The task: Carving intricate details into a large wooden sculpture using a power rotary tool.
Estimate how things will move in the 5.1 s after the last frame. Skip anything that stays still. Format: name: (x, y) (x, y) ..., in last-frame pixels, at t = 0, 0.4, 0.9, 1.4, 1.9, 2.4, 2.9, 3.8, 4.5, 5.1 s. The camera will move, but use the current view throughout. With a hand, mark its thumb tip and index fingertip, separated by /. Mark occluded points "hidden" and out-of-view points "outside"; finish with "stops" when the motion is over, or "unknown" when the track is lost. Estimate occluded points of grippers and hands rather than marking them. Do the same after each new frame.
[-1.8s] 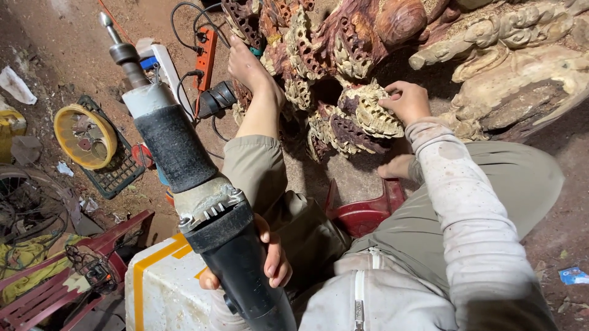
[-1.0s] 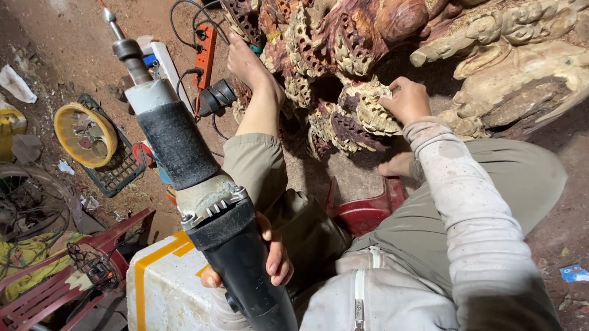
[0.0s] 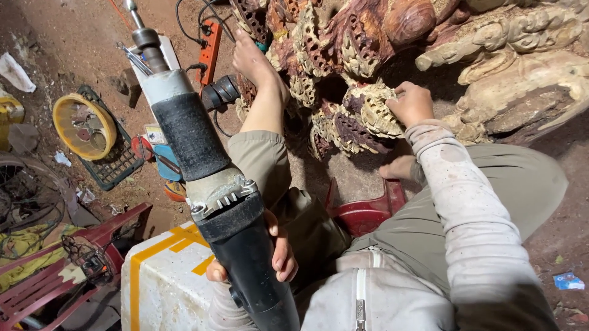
left hand: (220, 276)/(271, 225) (211, 274)/(261, 224) (219, 274)/(270, 226) (224, 270)/(274, 226) (221, 278)/(273, 227) (219, 276)/(271, 226) (220, 270)/(271, 221) (219, 266)/(268, 220) stops
right hand: (390, 103)/(396, 94) (393, 104)/(400, 96) (389, 103)/(400, 93) (393, 103)/(399, 89) (385, 108)/(393, 90) (389, 108)/(396, 91) (387, 109)/(394, 91) (400, 96)/(404, 86) (399, 96)/(404, 87) (396, 99)/(400, 87)

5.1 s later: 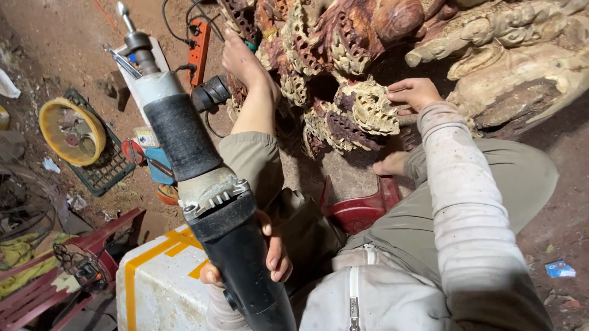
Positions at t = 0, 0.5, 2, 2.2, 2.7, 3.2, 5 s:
black electric rotary grinder: (214, 198) (214, 194) (211, 198) (213, 195) (221, 186) (230, 162) (259, 177)
left hand: (211, 273)/(261, 227) (203, 264)/(256, 218) (226, 264)/(276, 222) (211, 264)/(264, 221) (221, 265)/(272, 220) (227, 229)/(275, 195) (256, 244)/(294, 208)
right hand: (387, 98)/(391, 86) (379, 102)/(386, 87) (381, 96)/(386, 87) (381, 96)/(387, 88) (386, 85)/(392, 91) (373, 91)/(384, 87) (587, 38)/outside

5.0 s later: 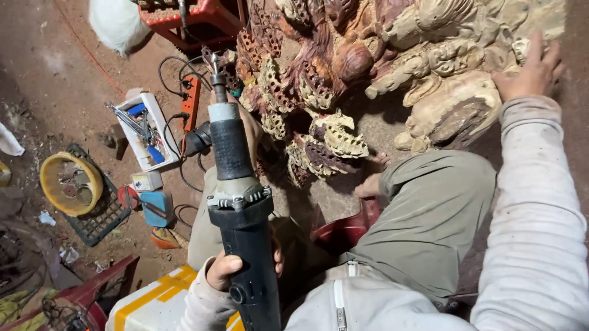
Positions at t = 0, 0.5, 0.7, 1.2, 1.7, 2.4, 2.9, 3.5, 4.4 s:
black electric rotary grinder: (239, 202) (249, 197) (259, 196) (257, 204) (269, 202) (275, 218) (291, 227) (300, 194) (305, 181)
left hand: (238, 260)/(272, 229) (248, 250)/(274, 230) (266, 245)/(279, 233) (259, 257)/(285, 237) (270, 254)/(294, 237) (283, 251)/(283, 241) (298, 257)/(293, 254) (305, 247)/(287, 207) (315, 228)/(296, 187)

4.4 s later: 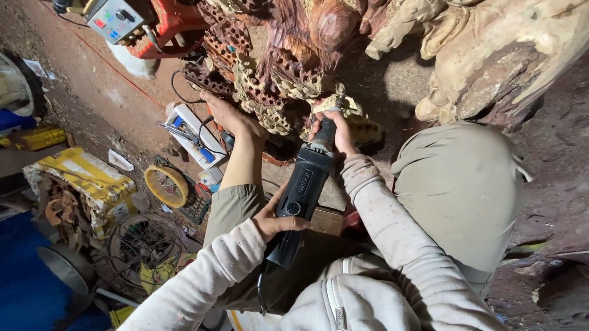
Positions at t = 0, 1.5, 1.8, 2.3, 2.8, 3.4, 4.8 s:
black electric rotary grinder: (313, 165) (314, 178) (317, 175) (320, 173) (296, 175) (283, 160) (283, 167)
left hand: (315, 233)/(299, 179) (314, 240)/(297, 193) (323, 233)/(303, 186) (327, 233)/(306, 187) (298, 244)/(281, 190) (265, 217)/(264, 165) (191, 87)/(205, 92)
right hand: (326, 111)/(318, 114) (323, 121)/(319, 114) (323, 116)/(317, 115) (321, 113)/(317, 119) (301, 124)/(296, 128) (304, 114)/(304, 119) (291, 120)/(293, 125)

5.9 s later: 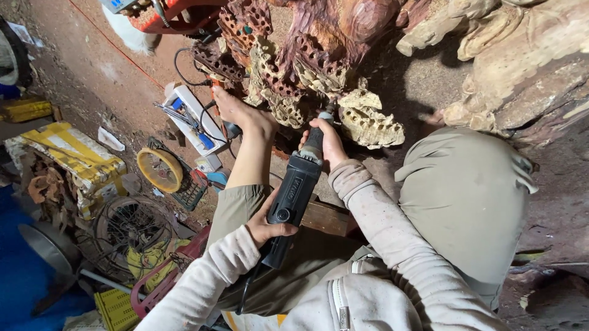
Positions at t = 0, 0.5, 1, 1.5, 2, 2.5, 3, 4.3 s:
black electric rotary grinder: (302, 171) (297, 168) (293, 162) (297, 158) (298, 157) (298, 155) (299, 152) (304, 164)
left hand: (214, 83)/(221, 100) (221, 82)/(227, 96) (216, 82)/(222, 94) (216, 80)/(220, 92) (212, 86)/(216, 100) (204, 92)/(215, 92) (284, 203)/(283, 153) (219, 84)/(221, 100)
right hand: (312, 122)/(314, 123) (314, 118)/(317, 118) (317, 114)/(319, 119) (327, 106)/(326, 114) (326, 108)/(326, 116) (323, 108)/(326, 108) (331, 101)/(332, 110) (328, 111)/(328, 118)

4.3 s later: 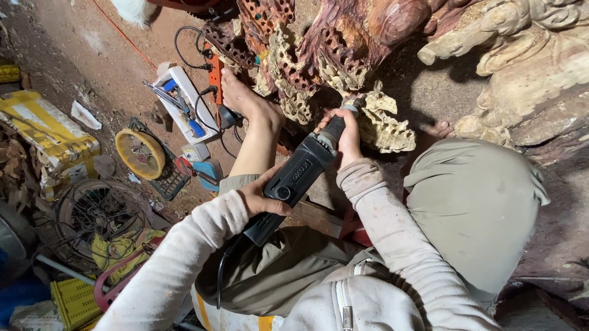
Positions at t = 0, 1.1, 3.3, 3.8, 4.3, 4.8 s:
black electric rotary grinder: (308, 158) (312, 195) (483, 210) (510, 251) (439, 230) (455, 237)
left hand: (231, 64)/(228, 83) (239, 76)/(230, 85) unknown
right hand: (338, 107)/(337, 114) (338, 138)/(331, 138) (504, 195)/(495, 188) (549, 241)/(544, 231) (566, 215)/(565, 201) outside

